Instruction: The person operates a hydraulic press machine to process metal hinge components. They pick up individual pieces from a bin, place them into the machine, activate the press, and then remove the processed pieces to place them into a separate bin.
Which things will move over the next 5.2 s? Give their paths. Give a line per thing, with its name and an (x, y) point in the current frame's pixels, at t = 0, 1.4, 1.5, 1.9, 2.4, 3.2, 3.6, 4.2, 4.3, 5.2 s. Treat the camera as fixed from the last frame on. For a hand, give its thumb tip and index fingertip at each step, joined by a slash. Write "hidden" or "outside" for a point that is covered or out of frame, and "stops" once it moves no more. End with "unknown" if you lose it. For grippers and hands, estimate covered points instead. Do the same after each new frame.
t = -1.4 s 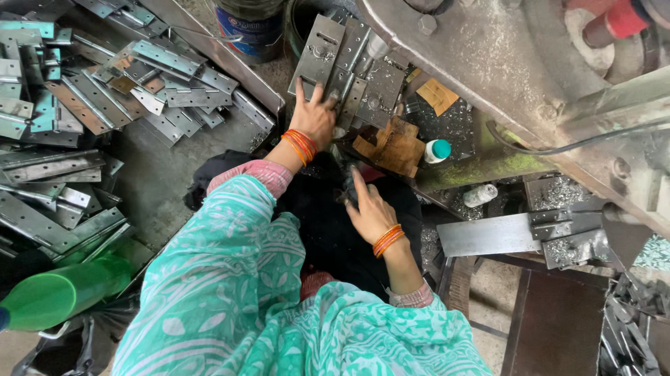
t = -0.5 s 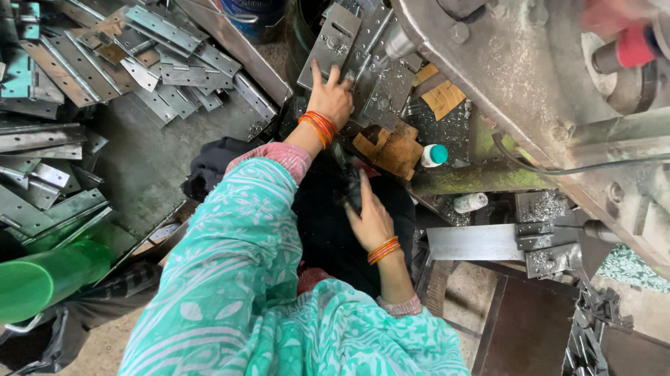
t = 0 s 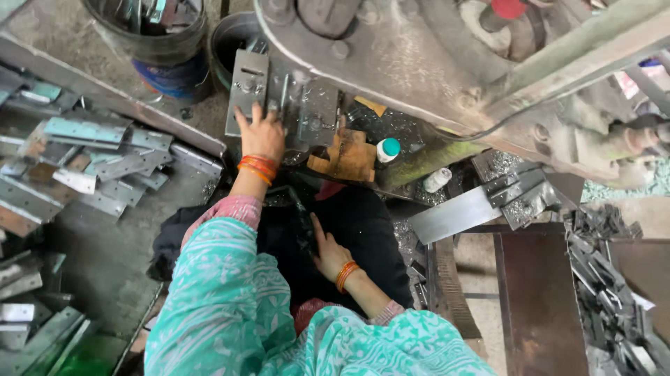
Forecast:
folded steel hinge: (285, 96) hidden hidden (277, 99) (288, 84) (300, 81) (292, 74) (298, 69) (296, 67) (283, 119)
machine lever with black handle: (308, 232) (319, 202) (322, 203) (333, 206) (315, 229) (310, 223) (306, 222) (311, 234) (311, 227) (311, 223)
right hand: (311, 258)/(313, 214) (296, 234)/(285, 207) (305, 237)/(293, 207) (312, 228)/(313, 186) (323, 250)/(319, 209) (320, 245)/(317, 203) (322, 236)/(315, 195) (327, 249)/(320, 209) (327, 240)/(320, 201) (318, 215)/(310, 180)

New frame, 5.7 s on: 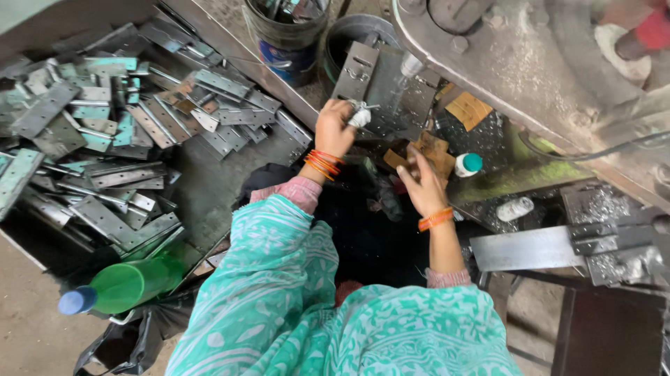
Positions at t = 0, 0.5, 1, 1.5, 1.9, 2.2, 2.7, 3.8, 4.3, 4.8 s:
folded steel hinge: (365, 113) (395, 137) (378, 117) (385, 114) (385, 105) (386, 99) (392, 95) (386, 94) (395, 88) (382, 73)
machine lever with black handle: (387, 196) (387, 196) (385, 183) (381, 212) (371, 218) (379, 195) (377, 205) (375, 189) (370, 212) (348, 192)
left hand: (361, 120)/(355, 113) (358, 126)/(358, 108) (357, 150)/(364, 134) (366, 140)/(367, 133) (369, 129)/(370, 124) (371, 126)/(372, 122) (376, 126)/(375, 121) (379, 121)/(374, 115) (385, 113)/(380, 110) (343, 114)/(338, 104)
right hand: (399, 171)/(412, 149) (402, 159)/(411, 147) (370, 187)/(381, 161) (365, 223)/(371, 201) (359, 232)/(362, 213) (365, 215)/(370, 197) (363, 224)/(369, 206) (366, 206)/(370, 191) (361, 231)/(363, 215) (366, 194)/(371, 179)

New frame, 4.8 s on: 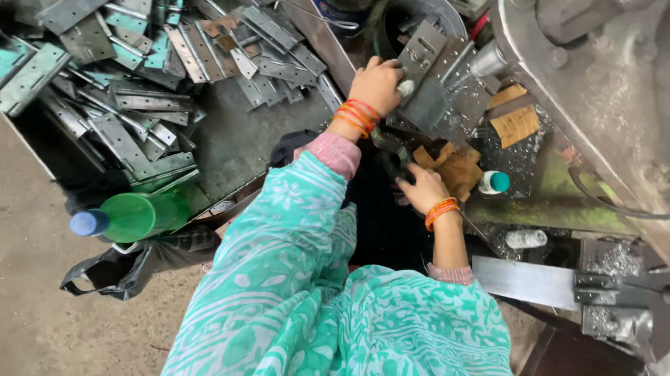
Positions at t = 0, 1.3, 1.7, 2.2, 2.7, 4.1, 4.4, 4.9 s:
folded steel hinge: hidden hidden hidden hidden hidden (392, 81) (419, 93) (441, 82)
machine lever with black handle: (400, 175) (404, 168) (406, 171) (404, 171) (404, 169) (394, 157) (397, 162) (402, 176)
open shiny steel hinge: (245, 65) (245, 65) (250, 67) (235, 107) (224, 106) stops
teal-tinted folded hinge: (270, 29) (270, 29) (276, 59) (283, 96) (278, 101) (274, 93) stops
left hand: (402, 89)/(399, 77) (302, 45)/(295, 37) (283, 61)/(276, 53) (280, 124)/(271, 112) (291, 132)/(294, 122) (378, 63)/(375, 39) (405, 102)/(404, 83) (407, 125)/(411, 110)
right hand: (400, 180)/(407, 166) (401, 177)/(405, 161) (402, 174)/(406, 159) (400, 176)/(407, 160) (400, 176)/(407, 158) (389, 169)/(394, 155) (392, 175)/(397, 161) (393, 186)/(401, 170)

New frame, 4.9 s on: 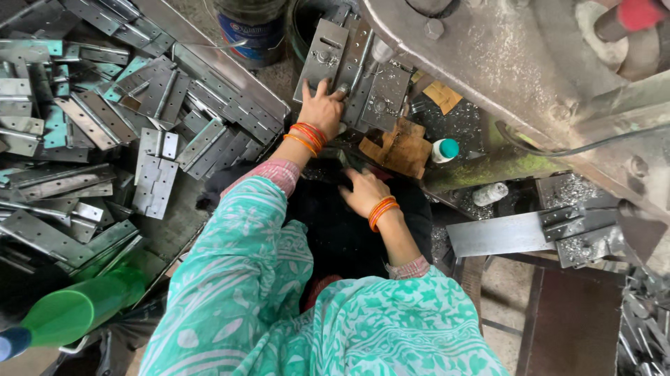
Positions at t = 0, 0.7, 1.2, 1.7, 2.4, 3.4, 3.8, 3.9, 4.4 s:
folded steel hinge: (356, 73) (358, 61) (358, 55) (359, 52) (364, 51) (368, 36) (357, 72) stops
machine lever with black handle: (348, 178) (343, 185) (339, 194) (339, 190) (338, 195) (338, 190) (346, 176) stops
left hand: (338, 124)/(338, 108) (342, 114)/(339, 101) (343, 114)/(340, 99) (352, 91)/(346, 83) (358, 80)/(356, 75) (359, 71)/(354, 66) (340, 115)/(339, 109) (337, 123)/(336, 117) (344, 128)/(342, 98)
right hand: (341, 190)/(346, 171) (339, 194)/(341, 174) (334, 206)/(335, 188) (337, 193)/(339, 178) (333, 203)/(334, 187) (336, 201)/(338, 183) (340, 185)/(342, 167) stops

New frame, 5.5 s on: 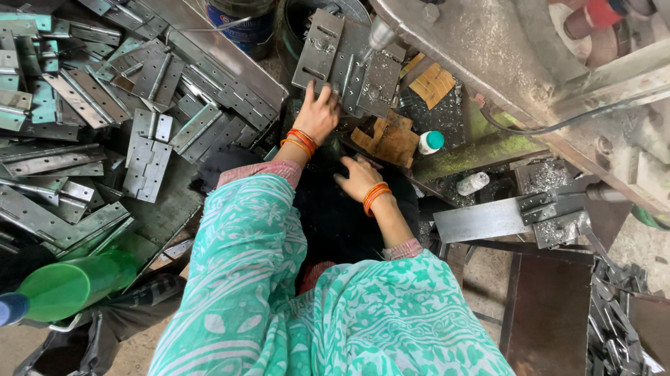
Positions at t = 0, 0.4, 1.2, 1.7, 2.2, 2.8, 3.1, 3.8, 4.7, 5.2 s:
folded steel hinge: (350, 81) (351, 78) (375, 98) (351, 96) (354, 77) (352, 72) (351, 65) (361, 58) (365, 40) (353, 32)
machine lever with black handle: (344, 168) (345, 169) (357, 181) (357, 181) (344, 170) (344, 162) (332, 191) (333, 192) (332, 193) (327, 169)
left hand: (334, 115)/(333, 104) (335, 110)/(332, 102) (353, 87)/(346, 83) (340, 102)/(337, 84) (338, 115)/(335, 99) (333, 98)/(333, 97) (335, 93)/(334, 93) (348, 84)/(346, 84) (352, 77)/(342, 71) (218, 136)/(207, 119)
right hand: (337, 179)/(343, 161) (338, 179)/(345, 161) (379, 125)/(389, 115) (354, 130)/(356, 109) (340, 180)/(349, 155) (339, 178)/(345, 157) (325, 198)/(328, 180) (327, 200)/(329, 183) (328, 198)/(329, 184) (330, 171)/(333, 155)

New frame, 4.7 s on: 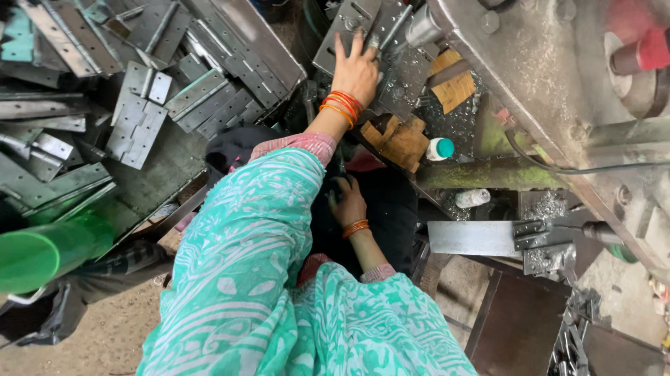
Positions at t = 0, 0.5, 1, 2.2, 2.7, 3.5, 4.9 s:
folded steel hinge: (394, 31) (383, 20) (383, 20) (383, 20) hidden hidden hidden
folded steel hinge: hidden (190, 85) (187, 81) (374, 56) (379, 41) (379, 44) (388, 30)
machine lever with black handle: (336, 190) (340, 169) (336, 167) (352, 164) (338, 184) (335, 181) (343, 170)
left hand: (378, 72)/(368, 63) (221, 108)/(211, 88) (193, 108)/(181, 82) (352, 108)/(350, 86) (346, 89)/(351, 81) (362, 81)/(358, 74) (371, 63)/(366, 57)
right hand: (329, 192)/(332, 179) (339, 168)/(344, 151) (335, 170)/(341, 153) (340, 171)/(346, 151) (329, 189)/(332, 173) (326, 189)/(331, 174) (337, 177)/(340, 162)

